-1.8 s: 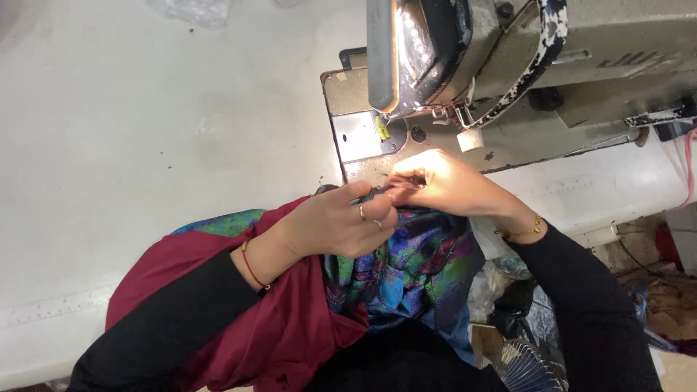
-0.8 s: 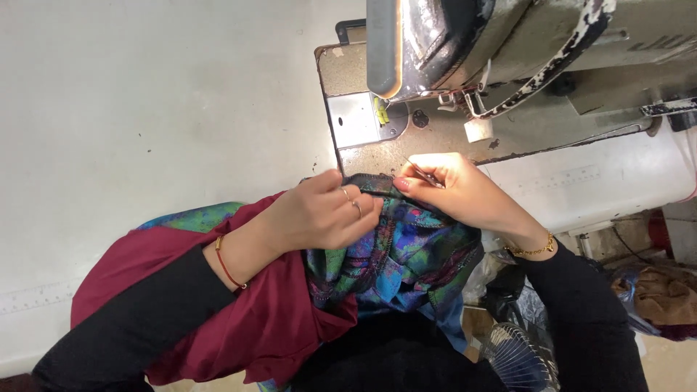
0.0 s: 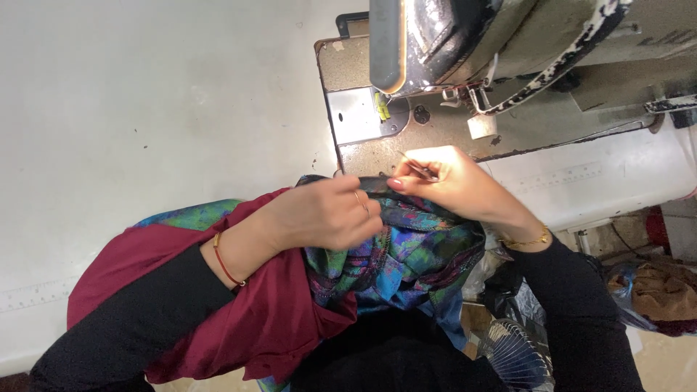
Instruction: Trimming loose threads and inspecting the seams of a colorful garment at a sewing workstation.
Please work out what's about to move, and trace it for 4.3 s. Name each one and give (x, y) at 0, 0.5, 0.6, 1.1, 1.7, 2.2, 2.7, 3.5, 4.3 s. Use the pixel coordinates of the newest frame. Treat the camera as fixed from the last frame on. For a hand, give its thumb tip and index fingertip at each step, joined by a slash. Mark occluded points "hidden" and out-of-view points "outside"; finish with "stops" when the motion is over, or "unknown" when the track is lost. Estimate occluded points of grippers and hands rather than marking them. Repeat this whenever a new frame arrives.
multicolored satin garment: (392, 256) (417, 265) (421, 265) (420, 263) (446, 259) (428, 243) (417, 242) stops
small metal thread snips: (421, 170) (505, 230) (509, 205) (445, 322) (588, 189) (532, 234) (445, 184) stops
left hand: (380, 216)/(367, 217) (396, 190)/(406, 189) (426, 210)/(430, 190) (438, 187)/(425, 206) (452, 201)/(445, 198) (418, 167)/(413, 165) (398, 158)/(410, 154) (390, 146)/(401, 153) (384, 148)/(396, 149)
right hand: (387, 189)/(401, 197) (479, 234)/(468, 220) (473, 218)/(462, 211) (470, 297)/(431, 290) (559, 215)/(537, 202) (531, 226)/(495, 190) (446, 187)/(426, 150) (450, 180)/(433, 146) (453, 183)/(434, 147)

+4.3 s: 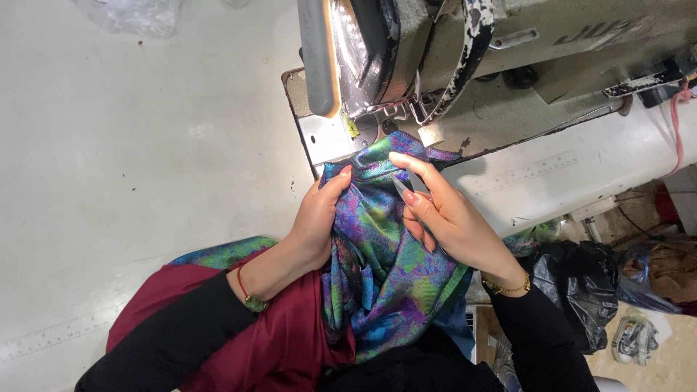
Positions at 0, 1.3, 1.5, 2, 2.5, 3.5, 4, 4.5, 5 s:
small metal thread snips: (406, 193) (406, 193) (406, 194) (407, 193) (410, 194) (401, 189) (421, 180) (416, 181) (410, 195)
left hand: (348, 168)/(362, 167) (351, 170)/(367, 166) (349, 171)/(365, 165) (351, 171)/(367, 166) (353, 168)/(368, 162) (379, 183)/(374, 170) (387, 188)/(372, 174) (387, 189)/(369, 175) (389, 190)/(374, 177)
right hand: (410, 194)/(391, 162) (409, 194)/(392, 166) (410, 196)/(393, 167) (412, 193)/(394, 169) (412, 198)/(395, 170) (399, 196)/(386, 170) (410, 188)/(395, 179) (397, 178)/(410, 186) (407, 187)/(410, 195)

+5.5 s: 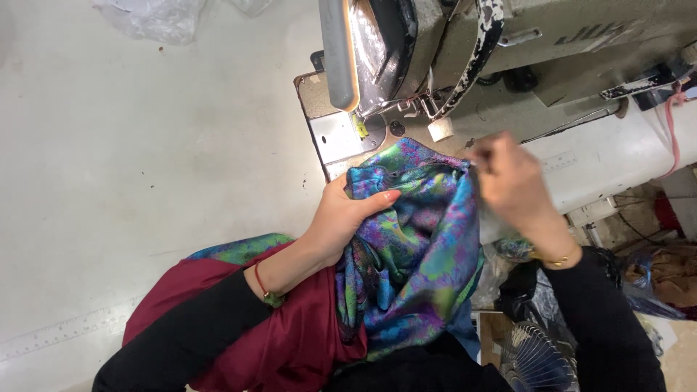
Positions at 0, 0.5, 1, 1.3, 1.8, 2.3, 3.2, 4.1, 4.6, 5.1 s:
multicolored satin garment: (408, 248) (406, 243) (406, 245) (409, 246) (418, 236) (411, 243) (409, 244) (420, 241) (427, 245) (414, 254)
small metal thread snips: (479, 161) (457, 156) (462, 143) (477, 146) (480, 202) (459, 218) (448, 204) outside (506, 217) (475, 260)
left hand: (404, 192)/(391, 185) (380, 171)/(379, 177) (375, 171)/(367, 170) (371, 173)/(354, 162) (440, 280)/(440, 274) (397, 188)/(411, 202) (392, 208)/(390, 244) (412, 236)/(385, 259) (409, 208)/(396, 241) (436, 220)/(426, 225)
right hand: (467, 160)/(477, 163) (444, 164)/(434, 152) (441, 152)/(448, 177) (447, 158)/(451, 172) (470, 179)/(454, 187) (436, 210)/(430, 203) (430, 198)/(422, 198) (687, 180)/(676, 181) (487, 219)/(485, 193) (454, 252)/(462, 237)

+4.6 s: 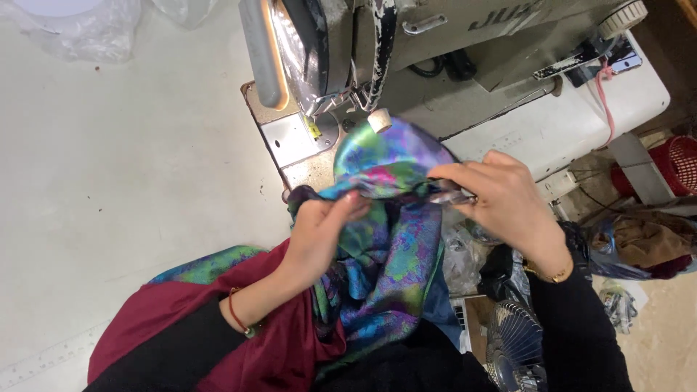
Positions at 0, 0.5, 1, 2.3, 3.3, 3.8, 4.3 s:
multicolored satin garment: (381, 231) (370, 241) (373, 244) stops
small metal thread snips: (452, 195) (429, 239) hidden (506, 206) (457, 204) hidden hidden
left hand: (359, 197)/(351, 231) (384, 205)/(378, 212) (380, 203)/(386, 206) (383, 210)/(369, 225) (373, 202)/(370, 212) (373, 200)/(356, 205) (373, 206)/(349, 211)
right hand: (437, 199)/(430, 175) (408, 234)/(415, 220) (411, 203)/(404, 182) (464, 218)/(468, 224) (426, 209)/(428, 203) (417, 314)/(427, 304) (396, 213)/(393, 182)

